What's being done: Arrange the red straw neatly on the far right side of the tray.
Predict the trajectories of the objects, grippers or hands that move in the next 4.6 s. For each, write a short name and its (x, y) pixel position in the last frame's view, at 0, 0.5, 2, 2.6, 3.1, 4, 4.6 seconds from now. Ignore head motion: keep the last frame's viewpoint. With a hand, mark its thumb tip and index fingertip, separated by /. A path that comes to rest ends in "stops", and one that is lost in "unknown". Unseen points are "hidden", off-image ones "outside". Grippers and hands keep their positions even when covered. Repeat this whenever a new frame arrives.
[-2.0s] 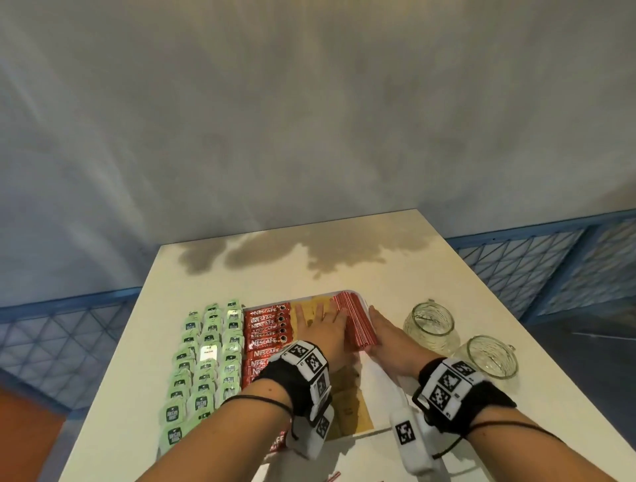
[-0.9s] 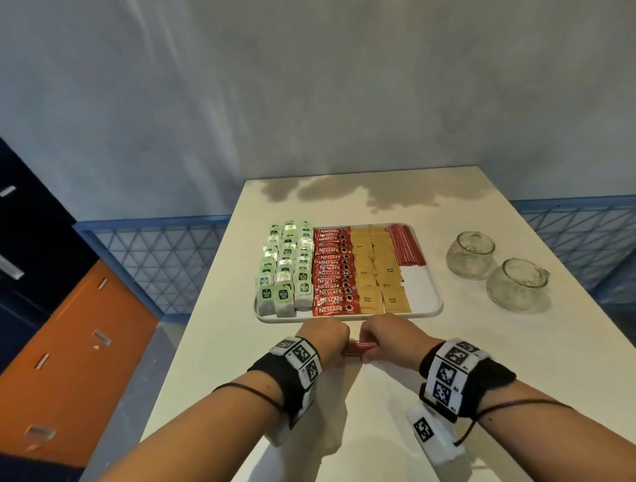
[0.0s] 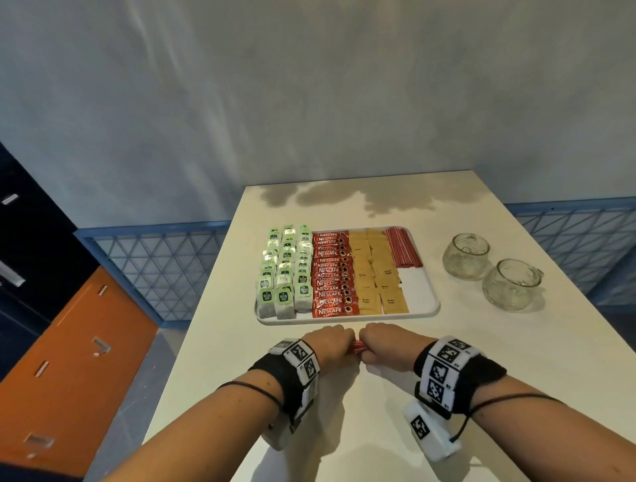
bundle of red straws: (358, 346) (359, 308) (348, 260) (351, 269) (349, 255) (355, 267) (401, 248)
left hand: (356, 353)/(347, 340) (361, 320)/(362, 325) (359, 270)/(360, 282) (354, 273)/(349, 277) (318, 245)/(342, 259) (366, 278)/(360, 292) (413, 257)/(414, 260)
right hand: (363, 354)/(367, 350) (360, 314)/(360, 307) (355, 217)/(343, 215) (344, 241)/(360, 270) (371, 225)/(379, 254) (354, 222)/(336, 229) (392, 234)/(394, 244)

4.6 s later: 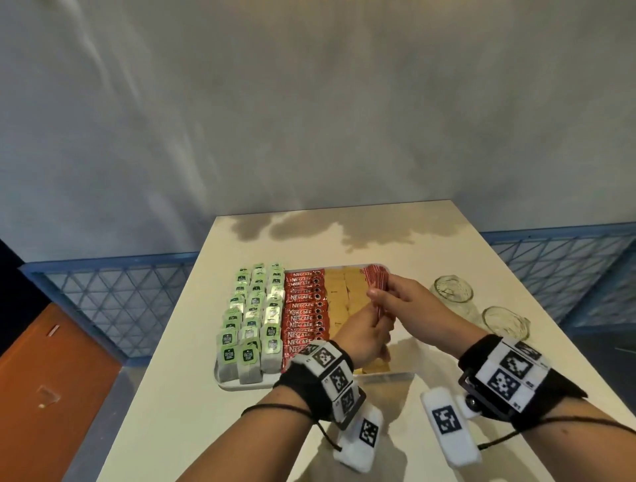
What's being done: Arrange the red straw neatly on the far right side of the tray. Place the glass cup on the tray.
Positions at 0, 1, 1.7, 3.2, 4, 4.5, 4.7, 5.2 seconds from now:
bundle of red straws: (379, 301) (398, 345) (398, 345) (379, 316) stops
clear glass cup with handle: (504, 329) (504, 329) (504, 329) (504, 329) (426, 370) (373, 338) (346, 311) (327, 293)
clear glass cup with handle: (452, 296) (452, 296) (452, 296) (452, 296) (452, 296) (444, 301) (427, 291) (399, 262)
white tray of sachets and creamers: (311, 323) (311, 323) (311, 323) (303, 305) stops
left hand: (392, 314)/(394, 316) (406, 341)/(382, 299) (406, 362)/(387, 306) (271, 360)/(226, 305) (464, 419)/(412, 346) (400, 360)/(368, 313) (367, 330)/(341, 287) (347, 310)/(323, 271)
right hand: (369, 290)/(371, 298) (391, 329)/(385, 297) (395, 341)/(394, 306) (357, 357)/(393, 280) (421, 354)/(442, 337) (453, 319)/(443, 271) (427, 302)/(428, 265) (385, 264)/(412, 245)

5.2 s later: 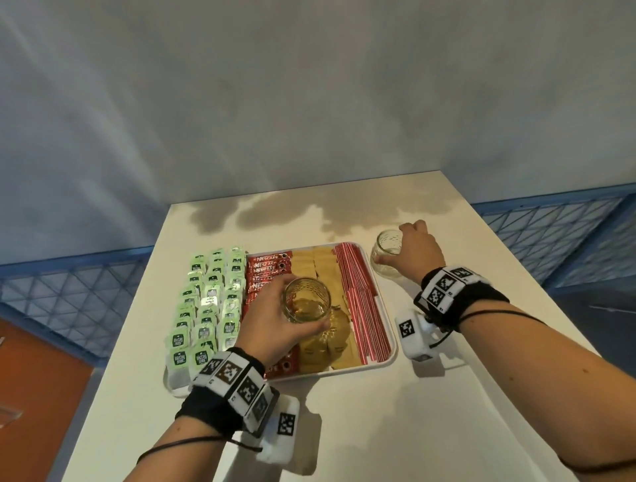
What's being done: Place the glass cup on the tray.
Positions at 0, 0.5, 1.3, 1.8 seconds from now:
clear glass cup with handle: (306, 304) (322, 292) (414, 294) (415, 302)
left hand: (332, 326)/(301, 276) (350, 292)/(302, 272) (428, 319)/(394, 270) (426, 326)/(392, 289)
right hand: (374, 257)/(403, 232) (351, 273)/(345, 280) (427, 272)/(416, 265) (426, 284)/(413, 274)

